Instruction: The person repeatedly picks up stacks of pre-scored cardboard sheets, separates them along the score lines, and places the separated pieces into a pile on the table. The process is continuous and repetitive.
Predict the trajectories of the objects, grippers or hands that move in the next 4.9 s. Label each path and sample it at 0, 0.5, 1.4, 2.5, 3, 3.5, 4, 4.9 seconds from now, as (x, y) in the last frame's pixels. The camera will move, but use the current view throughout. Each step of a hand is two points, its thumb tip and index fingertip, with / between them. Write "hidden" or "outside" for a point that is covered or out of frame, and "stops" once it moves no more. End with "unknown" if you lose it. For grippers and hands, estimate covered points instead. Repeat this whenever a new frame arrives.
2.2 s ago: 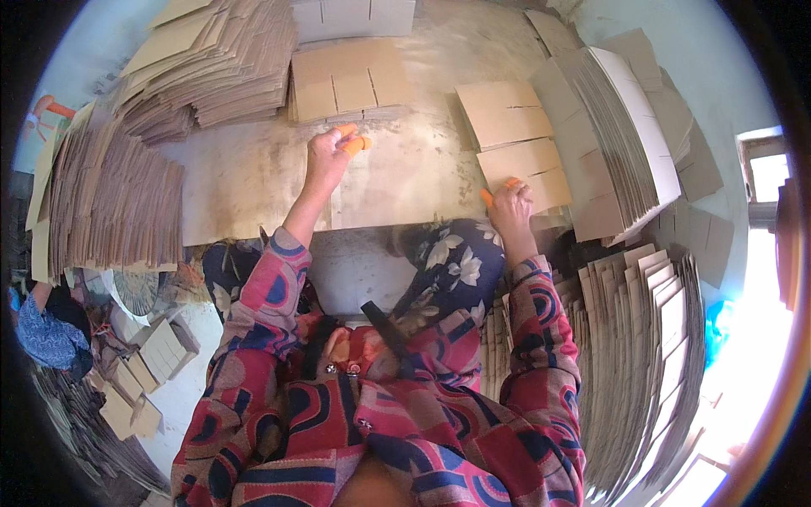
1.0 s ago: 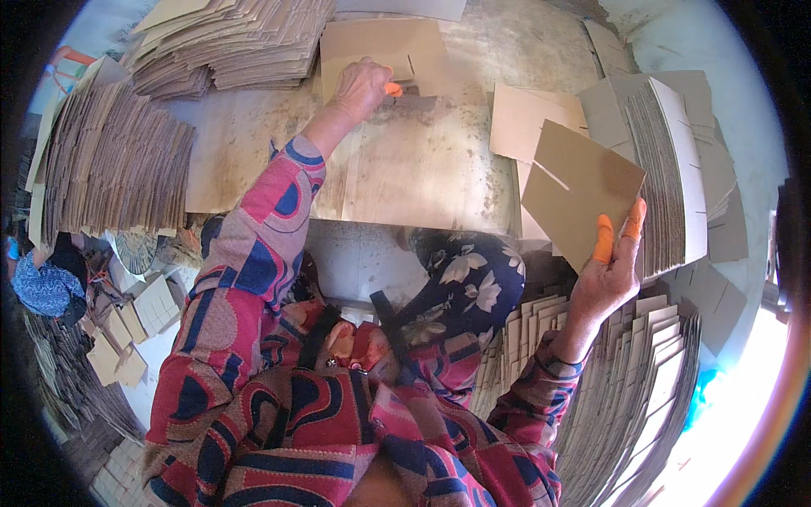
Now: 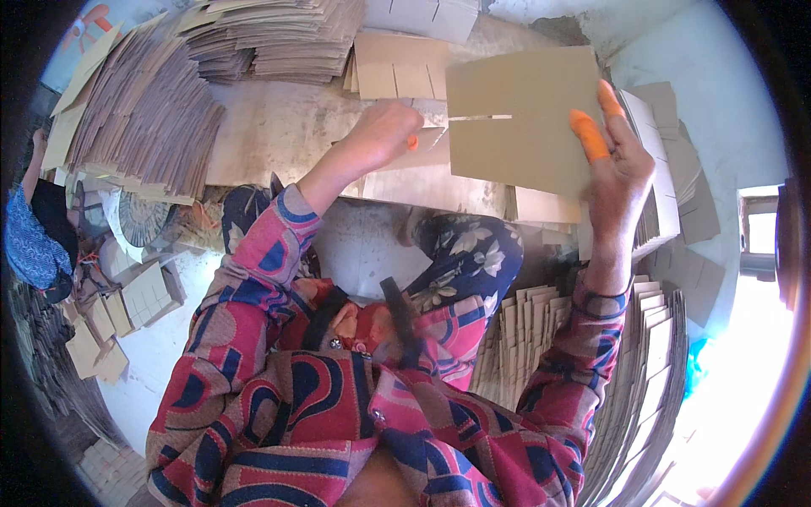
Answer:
single-slot cardboard sheet: (526, 120) (457, 116) (443, 139) (451, 147) (453, 154) (440, 155) (440, 193) (448, 142)
two-slot cardboard sheet: (412, 147) (401, 151) (428, 147) (421, 150) (417, 155) (394, 159) (379, 167) (408, 151)
single-slot cardboard sheet: (542, 110) (542, 110) (542, 110) (576, 135) (543, 145) (539, 87) (413, 116) (407, 163)
left hand: (400, 137)/(403, 135) (402, 139)/(406, 135) (414, 140)/(405, 133) (376, 144)/(360, 111) (378, 153)/(360, 112) (373, 155)/(367, 142) (377, 154)/(378, 147) (393, 155)/(398, 114)
right hand: (578, 120)/(599, 91) (479, 131)/(487, 78) (433, 168)/(465, 113) (569, 145)/(570, 139) (528, 185)/(537, 176) (609, 127)/(646, 81) (462, 131)/(477, 74) (450, 124)/(496, 87)

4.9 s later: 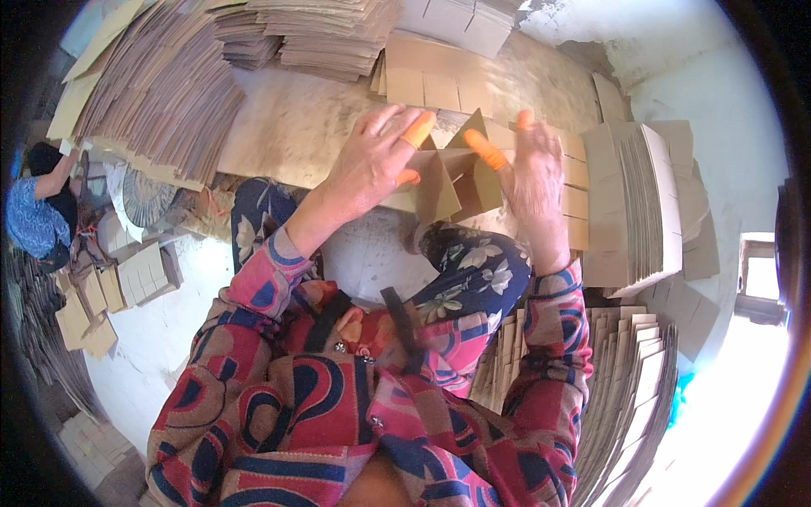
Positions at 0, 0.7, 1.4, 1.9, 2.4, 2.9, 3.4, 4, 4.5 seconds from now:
single-slot cardboard sheet: (479, 165) (443, 188) (428, 163) (432, 116) outside outside outside hidden hidden
two-slot cardboard sheet: (437, 167) (435, 187) (412, 164) (404, 116) outside outside outside hidden hidden
single-slot cardboard sheet: (437, 181) (428, 192) (403, 168) (391, 121) outside outside outside hidden hidden
single-slot cardboard sheet: hidden (510, 160) (510, 160) (579, 150) (492, 158) (482, 162) (489, 151) (445, 176) (528, 152)
left hand: (417, 167)/(427, 126) (398, 174)/(421, 154) (370, 166)/(371, 157) (376, 152)/(390, 130) outside outside (434, 117)/(416, 84) (423, 151)/(424, 145) (422, 115)/(423, 106)
right hand: (477, 143)/(526, 111) (465, 195)/(460, 161) (481, 181)/(475, 153) (583, 185)/(596, 163) (510, 191)/(514, 177) (500, 191)/(506, 175) (514, 192)/(521, 168) (496, 198)/(495, 191) (544, 195)/(540, 201)

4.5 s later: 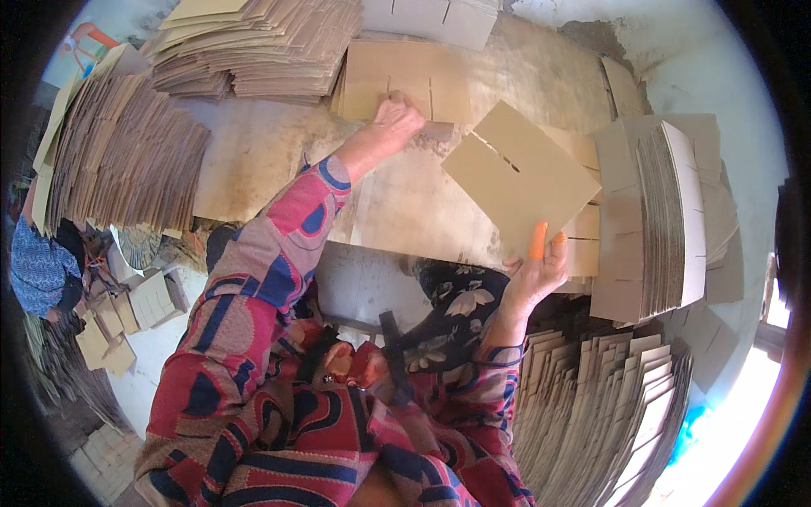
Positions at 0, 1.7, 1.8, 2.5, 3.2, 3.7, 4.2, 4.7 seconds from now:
single-slot cardboard sheet: (521, 175) (510, 225) (508, 225) (457, 197) (438, 174) (439, 194) (446, 206) (451, 202)
two-slot cardboard sheet: (405, 81) (409, 175) (408, 176) (401, 180) (391, 186) (394, 194) (410, 198) (421, 199)
left hand: (402, 127)/(403, 116) (401, 178)/(400, 170) (402, 178)/(400, 171) (408, 174)/(404, 163) (405, 171)/(404, 154) (406, 177)/(407, 160) (392, 200)/(386, 162) (366, 207)/(357, 161)
right hand: (543, 225)/(539, 231) (591, 226)/(620, 184) (593, 223)/(619, 181) (521, 174)/(537, 126) (489, 151)/(491, 127) (469, 180)/(474, 135) (535, 180)/(581, 157) (519, 169)/(547, 162)

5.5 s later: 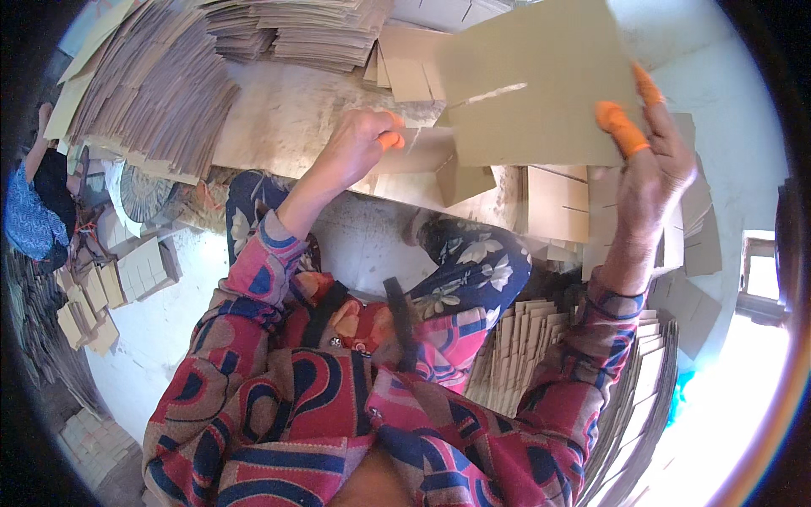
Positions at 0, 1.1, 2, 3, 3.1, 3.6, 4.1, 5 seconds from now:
single-slot cardboard sheet: (464, 171) (457, 144) (432, 163) outside outside hidden hidden hidden
two-slot cardboard sheet: (418, 150) (415, 145) (414, 162) outside outside hidden hidden hidden
single-slot cardboard sheet: (535, 86) (425, 161) (409, 163) outside outside outside outside hidden
single-slot cardboard sheet: hidden hidden (560, 143) (560, 143) (560, 143) (557, 147) (557, 145) (559, 98)
two-slot cardboard sheet: (416, 63) (416, 63) (416, 63) (416, 63) (416, 63) (442, 67) (450, 60) (424, 137)
left hand: (400, 143)/(398, 128) (406, 141)/(413, 97) (418, 158)/(453, 145) (367, 4)/outside (390, 53)/(383, 11) (440, 115)/(427, 83) (437, 71)/(437, 68) (415, 130)/(401, 125)
right hand: (608, 111)/(633, 68) (440, 141)/(490, 96) (488, 171)/(474, 141) (537, 203)/(552, 189) (534, 189)/(551, 177) (515, 161)/(548, 160) (525, 156)/(535, 162) (613, 127)/(639, 85)

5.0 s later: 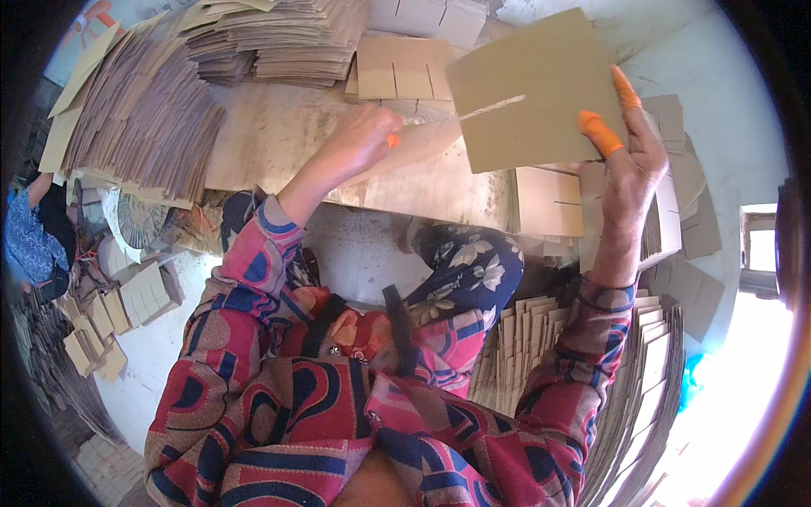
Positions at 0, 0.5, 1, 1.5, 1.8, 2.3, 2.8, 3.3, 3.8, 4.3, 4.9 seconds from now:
single-slot cardboard sheet: (532, 94) (456, 115) (450, 115) (447, 132) (434, 146) (429, 136) (421, 138) (436, 171) (424, 180) (434, 169) (434, 190)
two-slot cardboard sheet: (405, 146) (397, 151) (385, 154) (396, 158) (409, 153) (406, 142) (392, 146) (374, 152) (380, 149) (395, 155) (399, 177)
single-slot cardboard sheet: hidden (544, 140) (544, 140) (544, 140) (544, 140) (540, 138) (543, 49) (403, 87) (354, 140) (370, 191) (366, 203)
left hand: (395, 140)/(381, 137) (394, 144)/(384, 141) (392, 135)/(382, 131) (400, 140)/(390, 133) (393, 149)/(381, 145) (383, 154)/(374, 128) (357, 160)/(348, 129) (365, 150)/(362, 144) (372, 140)/(368, 137) (386, 148)/(383, 115) (371, 144)/(375, 132)
right hand: (589, 116)/(612, 70) (485, 134)/(495, 86) (489, 124)/(483, 83) (466, 143)/(460, 100) (484, 146)/(514, 111) (510, 150)/(522, 155) (618, 89)/(624, 62) (504, 92)/(500, 60) (433, 133)/(428, 99) (426, 133)/(457, 96) (445, 152)/(458, 132)

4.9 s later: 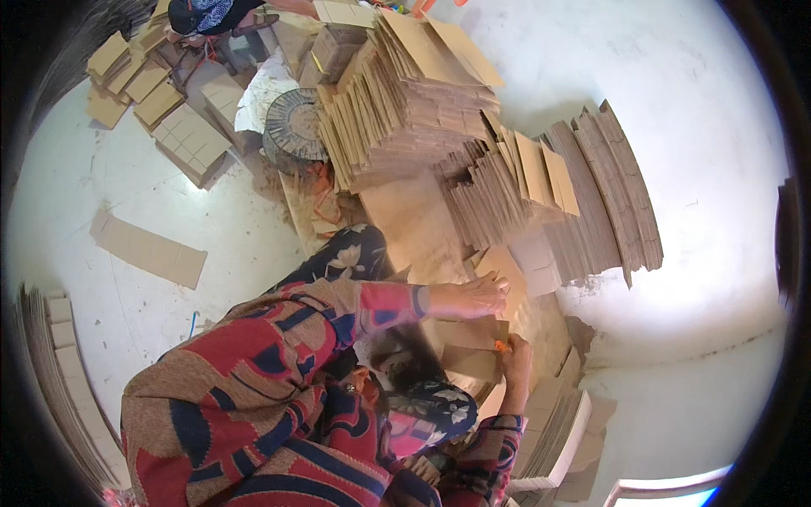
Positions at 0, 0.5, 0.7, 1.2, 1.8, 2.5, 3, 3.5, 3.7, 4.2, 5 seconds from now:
single-slot cardboard sheet: (479, 355) (464, 353) (461, 352) (461, 333) (595, 180) hidden hidden hidden hidden hidden hidden
two-slot cardboard sheet: (474, 335) (459, 337) (455, 338) (454, 326) (586, 182) (525, 164) (543, 181) (547, 203) (547, 203) (547, 203) hidden
single-slot cardboard sheet: (466, 335) (454, 337) (449, 337) (446, 324) (568, 164) (520, 156) (539, 174) (532, 183) (532, 183) (532, 183) hidden
single-slot cardboard sheet: (519, 372) (519, 372) (519, 372) (519, 372) (519, 372) (519, 372) (519, 372) (517, 374) (515, 375) (519, 376) (567, 359)
two-slot cardboard sheet: (503, 275) (503, 275) (503, 275) (503, 275) (503, 275) (503, 275) (503, 275) (503, 275) (502, 280) (503, 285) (488, 325)
left hand: (494, 314)/(496, 309) (475, 312)/(480, 315) (479, 323)/(482, 323) (458, 321)/(470, 325) (555, 193)/(576, 187) (538, 196)/(541, 183) (548, 201)/(554, 192) (479, 302)/(500, 276) (478, 297)/(494, 278) (484, 295)/(486, 294) (483, 319)/(484, 311)
right hand: (494, 342)/(506, 338) (485, 339)/(495, 323) (481, 345)/(488, 332) (483, 349)/(482, 343) (454, 376)/(469, 368) (459, 375)/(468, 369) (490, 374)/(506, 387) (487, 366)/(499, 375) (489, 369)/(505, 379) (499, 375)/(509, 372) (577, 391)/(598, 378)

